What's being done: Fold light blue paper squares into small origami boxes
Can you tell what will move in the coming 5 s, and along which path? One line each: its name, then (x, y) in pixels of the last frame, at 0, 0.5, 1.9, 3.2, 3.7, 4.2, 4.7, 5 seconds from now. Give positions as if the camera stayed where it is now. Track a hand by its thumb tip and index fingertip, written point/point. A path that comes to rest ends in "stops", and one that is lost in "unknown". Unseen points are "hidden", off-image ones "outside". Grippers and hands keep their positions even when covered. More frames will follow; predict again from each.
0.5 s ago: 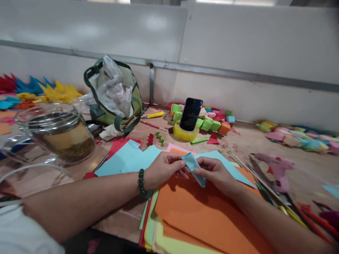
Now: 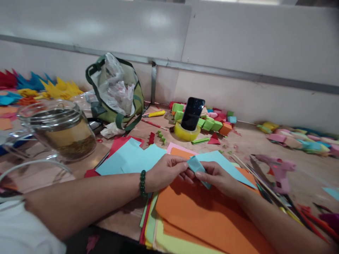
small folded light blue paper: (198, 170) (197, 171) (199, 172) (198, 172) (197, 172) (197, 173) (193, 175) (194, 178)
left hand: (195, 165)/(195, 175) (190, 167)/(189, 178) (195, 172)/(193, 176) (194, 169)/(193, 179) (199, 174)/(190, 180) (193, 172)/(186, 181) (193, 164)/(182, 173) (196, 172)/(183, 175)
right hand: (196, 174)/(192, 179) (195, 174)/(191, 179) (195, 168)/(194, 176) (192, 174)/(197, 180) (189, 176)/(194, 183) (189, 177)/(194, 184) (191, 172)/(192, 181) (195, 176)/(199, 186)

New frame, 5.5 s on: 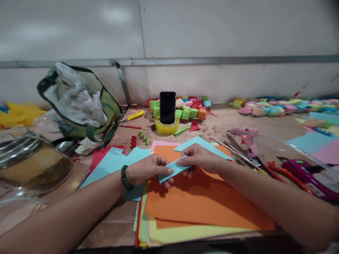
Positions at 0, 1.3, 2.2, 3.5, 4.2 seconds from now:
small folded light blue paper: (174, 169) (172, 161) (171, 162) (171, 169) (170, 164)
left hand: (177, 170)/(173, 174) (178, 163)/(177, 169) (180, 162)/(176, 169) (182, 169)/(182, 175) (176, 165)/(175, 172)
right hand: (176, 163)/(183, 164) (181, 159)/(182, 161) (179, 156)/(182, 160) (173, 159)/(177, 163) (176, 157)/(174, 155)

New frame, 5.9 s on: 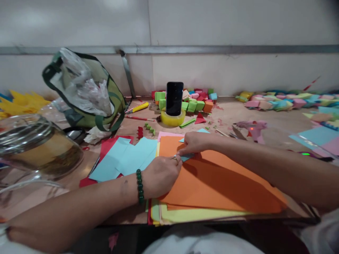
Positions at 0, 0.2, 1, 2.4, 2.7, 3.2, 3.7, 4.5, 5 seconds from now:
small folded light blue paper: (183, 157) (183, 156) (182, 156) (182, 157) (182, 158) (181, 157) (183, 157) (182, 157) (178, 161)
left hand: (175, 171)/(180, 164) (175, 171)/(178, 167) (174, 169)/(178, 165) (172, 170)/(178, 164) (171, 171)/(175, 169) (170, 170)/(172, 170) (168, 170)/(170, 169) (171, 172)/(174, 171) (170, 173)/(174, 170)
right hand: (178, 154)/(192, 153) (185, 151)/(197, 152) (182, 152)/(191, 155) (184, 151)/(193, 152) (182, 154)/(191, 153) (190, 159)/(201, 160) (184, 152)/(192, 153) (194, 157)/(205, 158) (174, 158)/(182, 157)

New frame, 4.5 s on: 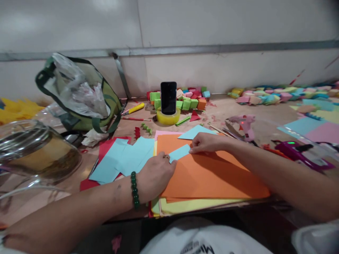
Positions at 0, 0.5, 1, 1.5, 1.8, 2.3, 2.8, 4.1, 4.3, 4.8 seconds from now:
left hand: (169, 168)/(172, 167) (168, 169)/(172, 166) (169, 168)/(172, 167) (168, 168)/(172, 167) (167, 168)/(170, 170) (166, 171)/(168, 172) (177, 158)/(174, 154) (175, 156)/(178, 155) (173, 156)/(178, 154) (177, 159)/(184, 157)
right hand: (190, 153)/(201, 153) (171, 155)/(179, 153) (185, 150)/(195, 149) (185, 148)/(195, 148) (184, 154)/(194, 154) (170, 153)/(181, 152) (186, 138)/(193, 145) (186, 142)/(181, 132) (178, 157)/(179, 128) (178, 152)/(178, 130)

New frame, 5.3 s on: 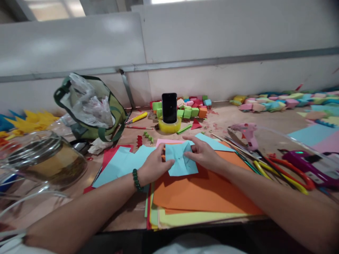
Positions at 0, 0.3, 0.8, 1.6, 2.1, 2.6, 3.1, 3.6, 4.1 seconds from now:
small folded light blue paper: (181, 159) (186, 164) (185, 166) (182, 163) (185, 164) (185, 171) (181, 164) (181, 162) (184, 160)
left hand: (175, 160)/(173, 148) (168, 175)/(184, 169) (176, 172)/(179, 172) (179, 169)/(179, 151) (174, 175)/(178, 150) (160, 163)/(172, 165) (183, 180)/(179, 168) (175, 166)/(172, 168) (171, 172)/(175, 173)
right hand: (185, 153)/(182, 139) (188, 155)/(184, 138) (203, 193)/(191, 171) (186, 170)/(190, 161) (193, 167)/(192, 155) (194, 157)/(179, 152) (192, 169)/(190, 169) (187, 164)/(185, 159) (195, 168)/(192, 151)

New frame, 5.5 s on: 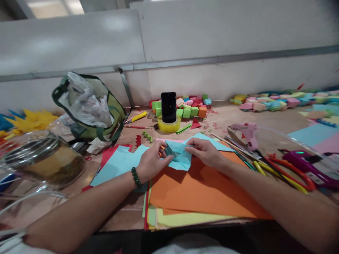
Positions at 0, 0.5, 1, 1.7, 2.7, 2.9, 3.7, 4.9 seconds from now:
small folded light blue paper: (179, 155) (179, 151) (186, 154) (177, 144) (179, 171) (179, 175) (179, 169) (180, 176)
left hand: (172, 157)/(167, 149) (167, 151)/(163, 152) (168, 158)/(164, 156) (153, 132)/(159, 133) (171, 167)/(171, 164) (172, 169)/(171, 167) (175, 162)/(171, 172) (174, 165)/(182, 168)
right hand: (185, 148)/(188, 150) (188, 142)/(191, 145) (194, 146)/(190, 138) (186, 149)/(185, 142) (188, 160)/(188, 157) (182, 165)/(184, 164) (189, 160)/(187, 160) (190, 160)/(182, 145)

